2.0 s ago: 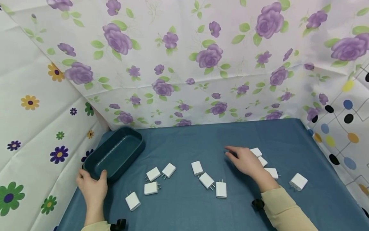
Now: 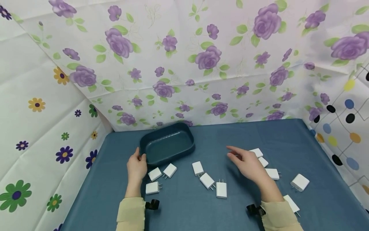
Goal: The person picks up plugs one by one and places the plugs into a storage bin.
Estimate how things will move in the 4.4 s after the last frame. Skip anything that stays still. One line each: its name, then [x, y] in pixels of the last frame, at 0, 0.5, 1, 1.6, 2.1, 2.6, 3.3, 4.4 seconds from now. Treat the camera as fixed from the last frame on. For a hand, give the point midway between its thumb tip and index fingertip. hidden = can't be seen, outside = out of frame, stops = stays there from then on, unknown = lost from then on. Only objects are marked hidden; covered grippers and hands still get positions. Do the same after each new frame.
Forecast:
dark teal storage bin: [167, 144] [185, 141] [195, 139] [208, 144] stops
white charger plug: [257, 153] [257, 153] [257, 153] [255, 153] [254, 152] [254, 152] [254, 152] [254, 137]
left hand: [140, 149] [158, 145] [169, 144] [180, 143] stops
right hand: [224, 149] [237, 142] [252, 140] [253, 150] [251, 150] [251, 151] [251, 150] [249, 136]

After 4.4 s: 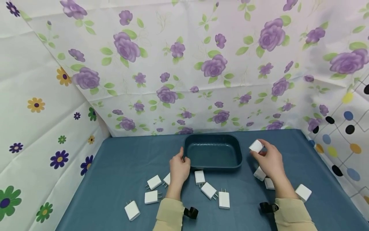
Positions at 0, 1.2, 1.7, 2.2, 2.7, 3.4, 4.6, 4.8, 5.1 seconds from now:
white charger plug: [256, 146] [199, 149] [197, 148] stops
right hand: [250, 144] [196, 147] [195, 146] [194, 146] [194, 146] [195, 145] [238, 139] [243, 139] [245, 141]

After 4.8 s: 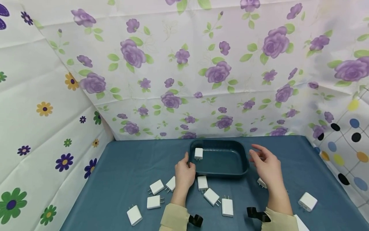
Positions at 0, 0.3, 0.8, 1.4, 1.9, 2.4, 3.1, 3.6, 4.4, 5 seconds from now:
white charger plug: [262, 182] [262, 182] [262, 182] [262, 179] [263, 179] [261, 175] [261, 155] [233, 151] [212, 154] [207, 154]
right hand: [247, 145] [249, 147] [257, 166] [256, 172] [256, 173] [257, 174] [258, 153] [229, 150] [208, 153] [206, 152]

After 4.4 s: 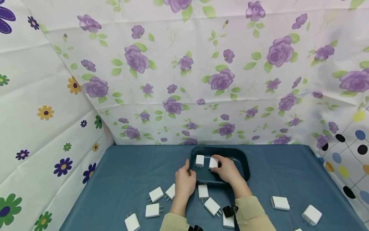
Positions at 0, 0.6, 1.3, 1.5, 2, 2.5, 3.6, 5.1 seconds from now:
right hand: [209, 161] [207, 159] [207, 158] [208, 158] [208, 160] [208, 161] [208, 161] [258, 164]

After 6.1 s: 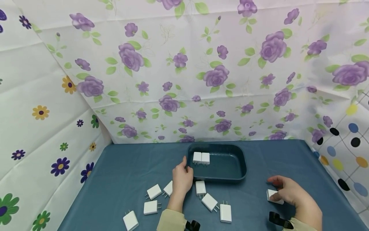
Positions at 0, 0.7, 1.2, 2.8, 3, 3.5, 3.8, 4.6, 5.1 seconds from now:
white charger plug: [274, 196] [272, 189] [271, 185] [272, 178] [273, 177] [274, 171] [272, 167] [257, 164] [227, 164]
right hand: [264, 187] [265, 187] [265, 181] [266, 170] [266, 169] [270, 162] [269, 160] [253, 157] [224, 158]

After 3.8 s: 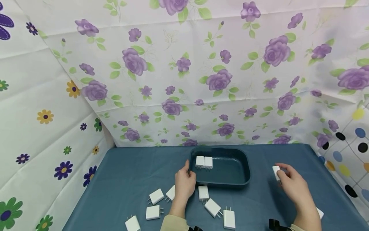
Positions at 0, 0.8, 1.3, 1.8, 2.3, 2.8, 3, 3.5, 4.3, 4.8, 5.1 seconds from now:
white charger plug: [277, 173] [261, 169] [230, 169] [222, 164] [221, 164] [220, 163] [219, 163] [217, 163] stops
right hand: [273, 164] [257, 161] [227, 163] [218, 160] [217, 159] [218, 160] [219, 159] [216, 160] [216, 160] [216, 158] [218, 154]

